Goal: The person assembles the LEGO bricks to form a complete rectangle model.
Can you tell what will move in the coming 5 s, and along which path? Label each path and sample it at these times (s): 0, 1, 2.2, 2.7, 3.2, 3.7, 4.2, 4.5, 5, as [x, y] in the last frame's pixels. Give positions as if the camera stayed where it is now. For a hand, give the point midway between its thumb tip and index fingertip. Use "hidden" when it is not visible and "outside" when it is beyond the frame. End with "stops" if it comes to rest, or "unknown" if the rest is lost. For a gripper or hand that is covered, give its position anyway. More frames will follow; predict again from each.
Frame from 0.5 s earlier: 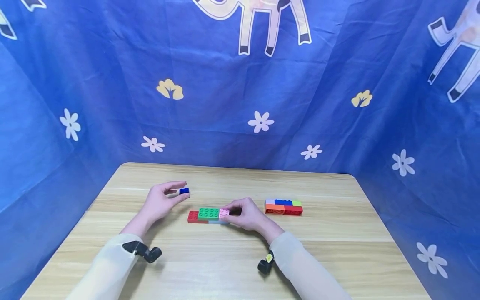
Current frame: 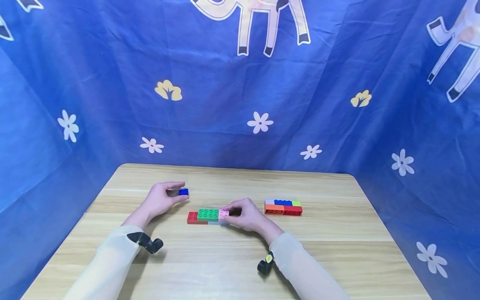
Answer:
small dark blue LEGO brick: [183, 193] [183, 193] [190, 210] [193, 213] stops
left hand: [173, 191] [173, 195] [180, 212] [182, 214] stops

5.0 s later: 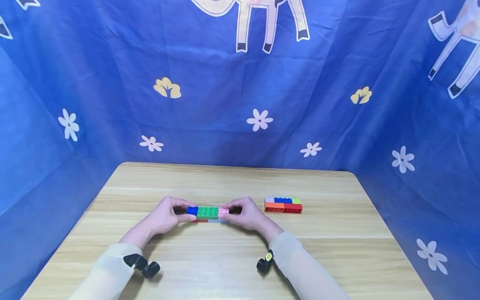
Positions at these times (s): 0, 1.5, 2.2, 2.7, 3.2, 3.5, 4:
small dark blue LEGO brick: [192, 212] [197, 203] [197, 203] [197, 202] stops
green, pink, red and light blue LEGO assembly: [208, 214] [212, 209] [212, 206] stops
left hand: [183, 214] [187, 202] stops
right hand: [207, 214] [213, 208] [213, 207] [213, 206] [213, 204] stops

